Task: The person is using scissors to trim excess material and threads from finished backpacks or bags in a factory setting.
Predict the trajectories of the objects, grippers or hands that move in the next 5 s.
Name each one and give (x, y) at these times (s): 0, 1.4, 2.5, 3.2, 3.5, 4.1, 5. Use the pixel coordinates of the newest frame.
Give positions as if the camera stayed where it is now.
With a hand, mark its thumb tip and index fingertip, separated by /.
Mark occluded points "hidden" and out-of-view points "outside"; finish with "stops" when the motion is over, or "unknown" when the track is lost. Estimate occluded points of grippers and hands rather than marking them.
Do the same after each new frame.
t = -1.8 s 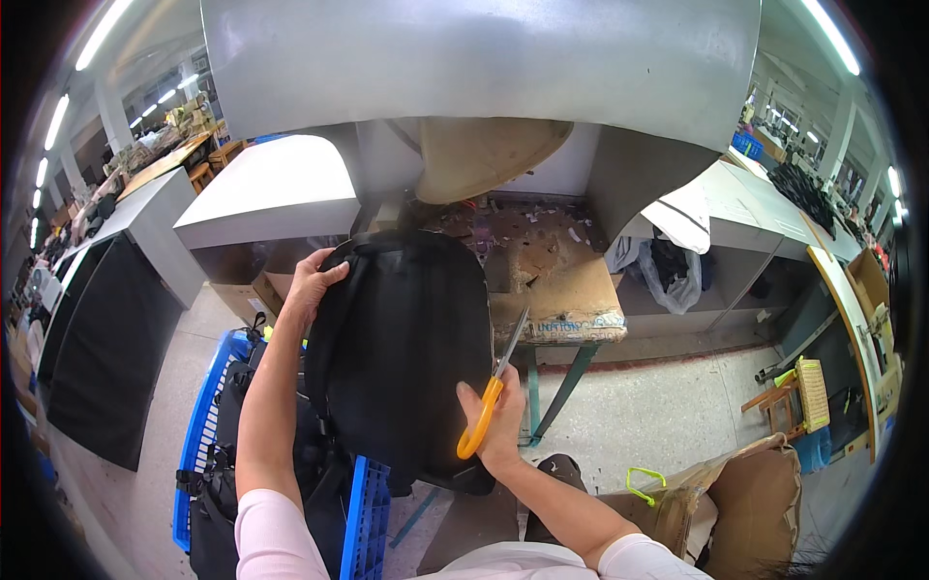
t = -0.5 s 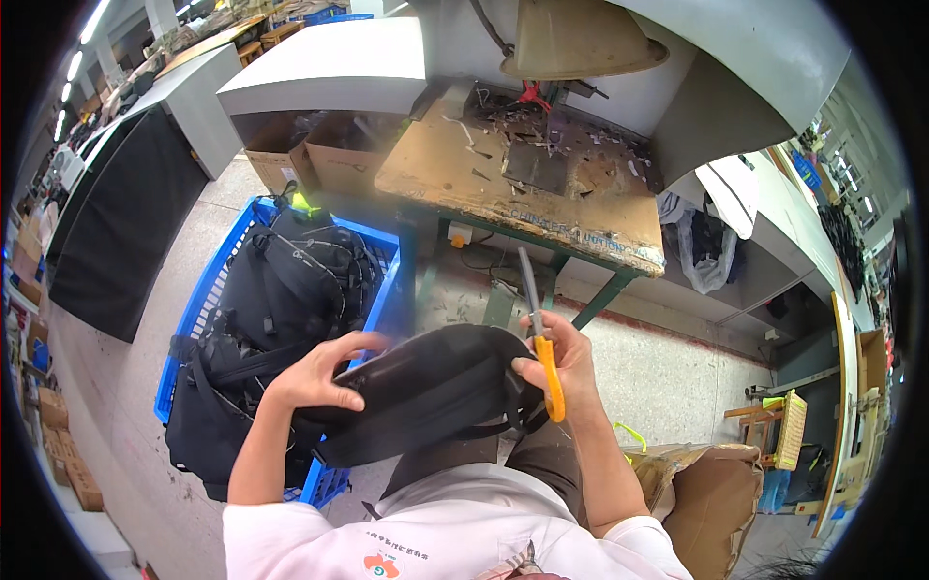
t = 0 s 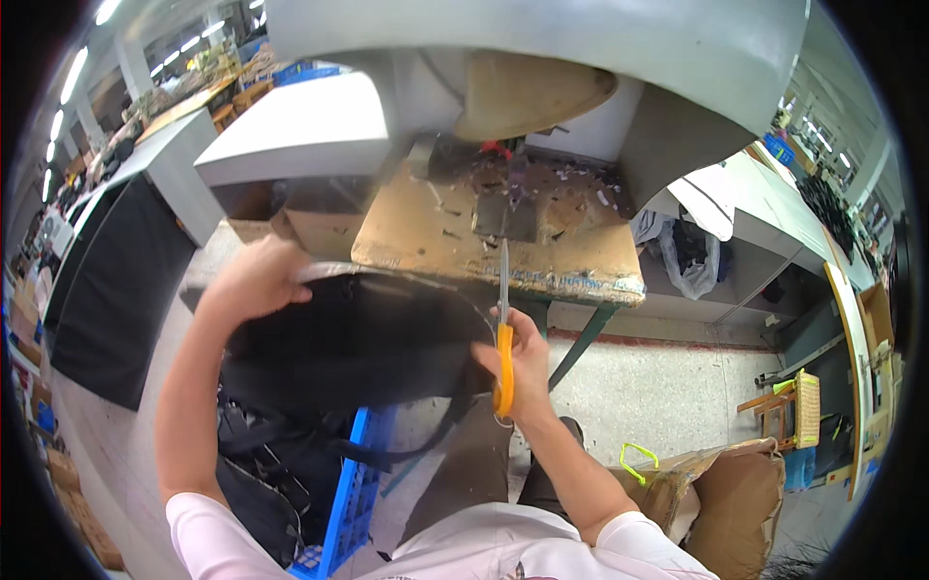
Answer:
orange-handled scissors: (504, 333) (528, 257) (552, 382) (536, 367) (492, 426) (560, 404) (626, 312)
black backpack panel with beige lining: (363, 341) (403, 216) (442, 438) (438, 461) (322, 450) (412, 431) (464, 315)
left hand: (301, 297)/(296, 273) (379, 151)/(379, 133) (367, 441)/(365, 426) (359, 466)/(358, 464) (304, 473)/(302, 458) (320, 424)/(317, 418) (373, 233)/(364, 227)
right hand: (472, 345)/(496, 312) (500, 253)/(512, 248) (520, 399)/(541, 351) (515, 377)/(536, 346) (461, 457)/(469, 388) (520, 428)/(525, 377) (591, 313)/(605, 292)

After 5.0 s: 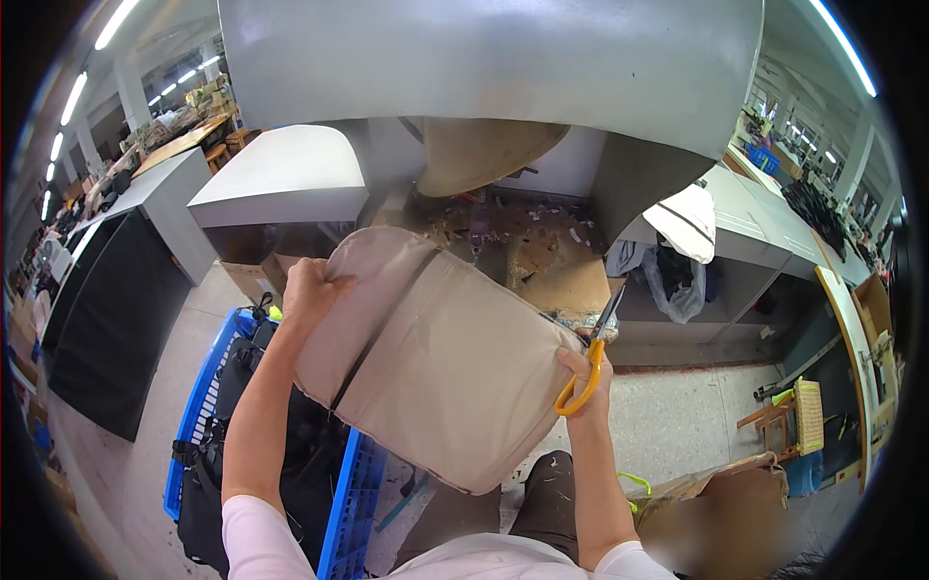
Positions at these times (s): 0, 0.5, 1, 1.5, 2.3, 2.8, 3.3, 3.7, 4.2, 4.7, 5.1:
orange-handled scissors: (597, 349) (595, 353) (610, 369) (638, 369) (505, 394) (502, 424) (526, 292) (525, 274) (538, 278) (559, 294) (537, 359)
black backpack panel with beige lining: (436, 360) (439, 351) (450, 360) (456, 375) (302, 457) (330, 392) (378, 332) (383, 328) (395, 331) (409, 334) (372, 414)
left hand: (349, 283)/(341, 277) (362, 273)/(350, 269) (378, 289)/(363, 287) (350, 352)/(337, 336) (212, 454)/(206, 417) (217, 430)/(231, 403) (273, 366)/(288, 348) (279, 354)/(297, 339) (287, 352)/(307, 337) (306, 361)/(325, 345) (335, 462)/(326, 442)
right hand: (560, 353)/(576, 331) (563, 354)/(576, 334) (578, 372)/(591, 352) (602, 391)/(612, 344) (452, 417)/(472, 349) (469, 441)/(484, 407) (496, 313)/(508, 286) (494, 295)/(507, 272) (510, 298)/(521, 277) (537, 310)/(544, 289) (508, 377)/(513, 341)

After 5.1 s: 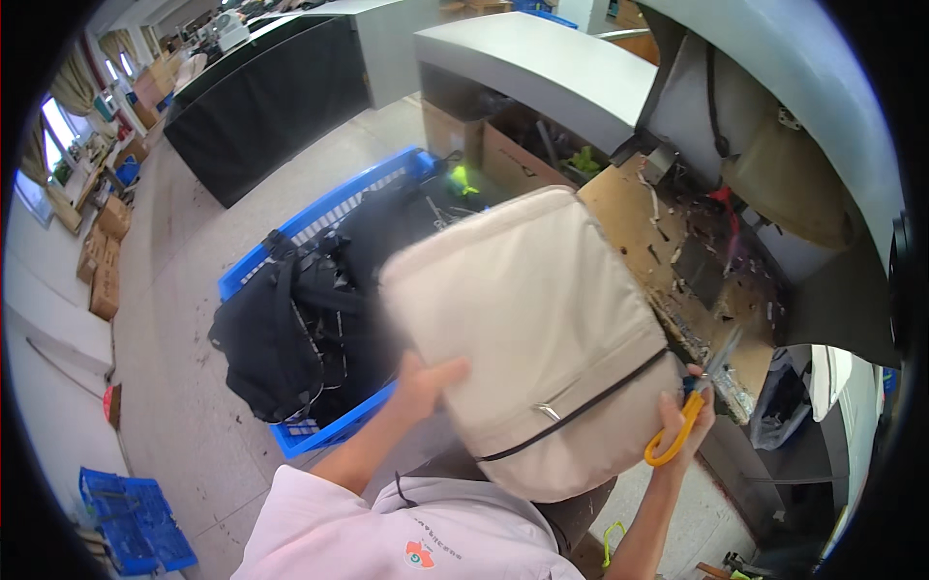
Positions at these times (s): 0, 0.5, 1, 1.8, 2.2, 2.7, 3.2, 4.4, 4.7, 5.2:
orange-handled scissors: (695, 397) (606, 438) outside outside outside outside hidden (634, 567) (636, 557) (630, 554)
black backpack panel with beige lining: (534, 341) (273, 315) hidden hidden hidden hidden hidden (458, 417) stops
black backpack panel with beige lining: hidden hidden outside outside outside outside (669, 523) (580, 480) (576, 474) (565, 470)
left hand: (465, 363)/(464, 335) (214, 265)/(213, 255) (486, 330)/(498, 304) (427, 391)/(427, 392) (475, 394)/(482, 389) outside/(696, 564) (707, 475)/(760, 444) (607, 421)/(622, 405) (596, 416)/(616, 400) (582, 404)/(605, 386)
right hand: (664, 394)/(689, 367) (579, 436)/(601, 412) outside outside outside unknown

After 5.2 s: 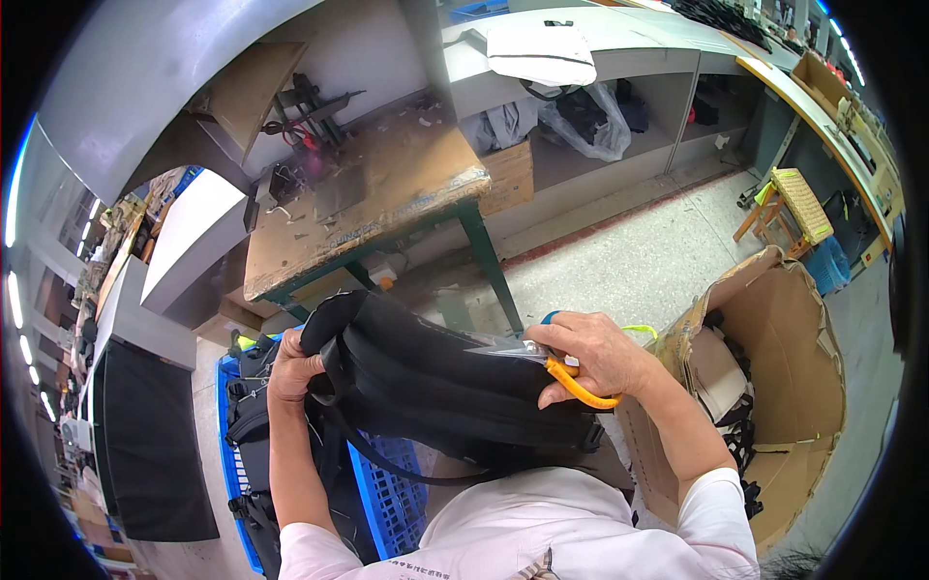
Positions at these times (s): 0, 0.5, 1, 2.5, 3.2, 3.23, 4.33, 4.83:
orange-handled scissors: (552, 365) (537, 368) (528, 375) (642, 413) (606, 358) (605, 358) (606, 351) (610, 338)
black backpack panel with beige lining: (447, 391) (439, 397) (439, 397) (501, 378) (505, 383) stops
left hand: (330, 364)/(336, 336) (326, 371)/(332, 339) (329, 370)/(333, 345) (424, 308)/(430, 291) (430, 327)/(442, 303) (428, 328)/(442, 303) (442, 334)/(447, 320) (439, 341)/(462, 307)
right hand: (536, 410)/(534, 344) (523, 408)/(523, 348) (510, 410)/(510, 356) (617, 437)/(621, 398) (581, 400)/(602, 330) (580, 400)/(600, 331) (579, 381)/(595, 327) (587, 376)/(595, 310)

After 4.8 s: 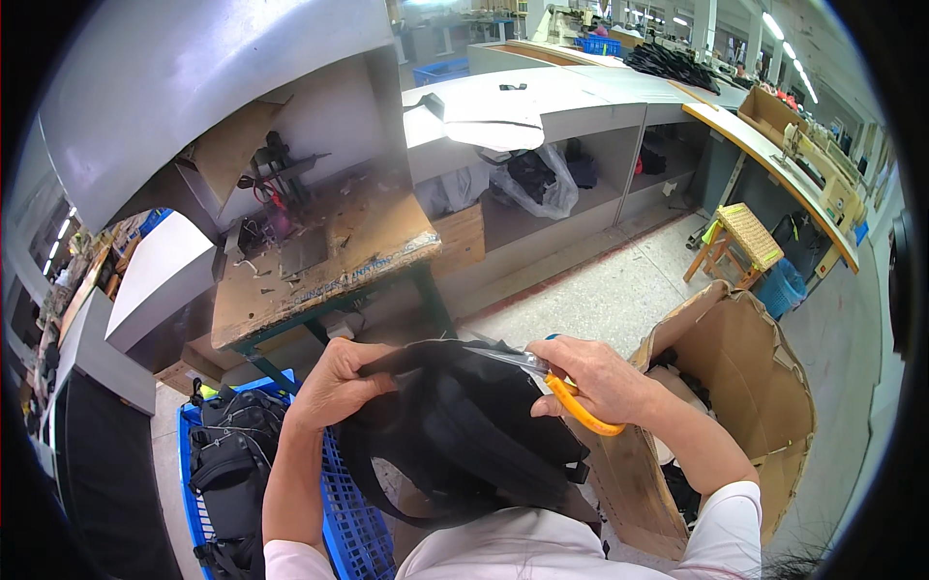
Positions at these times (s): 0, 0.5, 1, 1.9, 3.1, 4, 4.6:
orange-handled scissors: (550, 378) (540, 354) (596, 358) (542, 379) (559, 391) stops
black backpack panel with beige lining: (457, 428) (453, 417) (427, 356) (440, 444) (452, 451) (461, 455) (462, 456)
left hand: (395, 388)/(416, 358) (382, 370)/(370, 316) (336, 387)/(330, 359) (403, 423)/(414, 390) (423, 433)/(441, 401) (440, 437)/(441, 416) (451, 438)/(445, 420)
right hand: (532, 413)/(535, 355) (511, 390)/(509, 334) (565, 362)/(547, 349) (541, 431)/(528, 362) (555, 431)/(555, 376) (564, 431)/(558, 374) (568, 430)/(556, 378)

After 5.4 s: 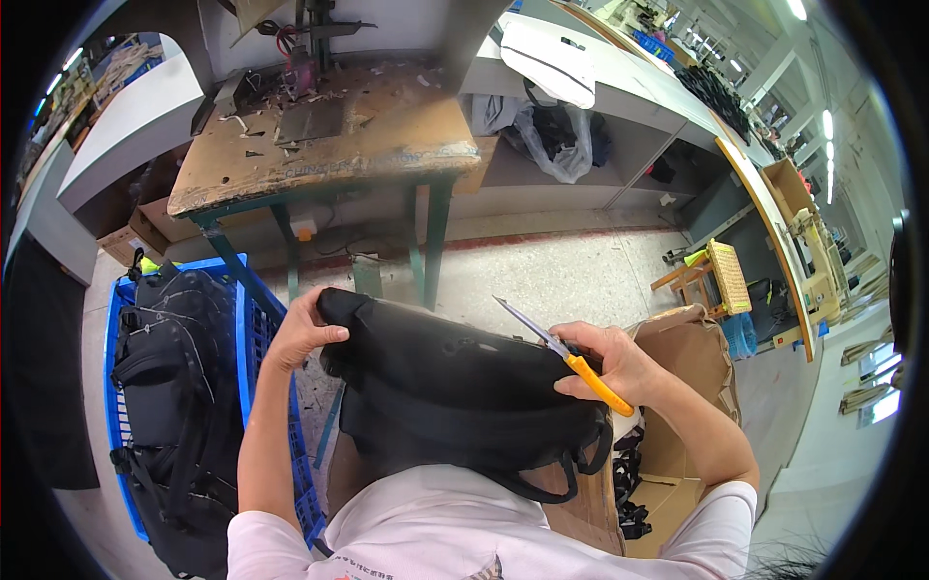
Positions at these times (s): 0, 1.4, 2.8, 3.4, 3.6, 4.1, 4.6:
orange-handled scissors: (570, 360) (606, 353) (543, 363) (517, 369) (512, 371) (503, 372) (472, 365)
black backpack panel with beige lining: (462, 391) (469, 396) (448, 406) (443, 413) (441, 415) (433, 414) (427, 419)
left hand: (346, 332)/(342, 293) (337, 346)/(335, 320) (339, 371)/(333, 339) (346, 375)/(337, 351) (348, 377)/(339, 353) (352, 383)/(351, 355) (369, 404)/(367, 372)
right hand: (558, 391)/(549, 339) (599, 401)/(596, 334) (535, 414)/(536, 348) (510, 414)/(512, 355) (504, 419)/(504, 358) (500, 421)/(498, 363) (467, 432)/(461, 349)

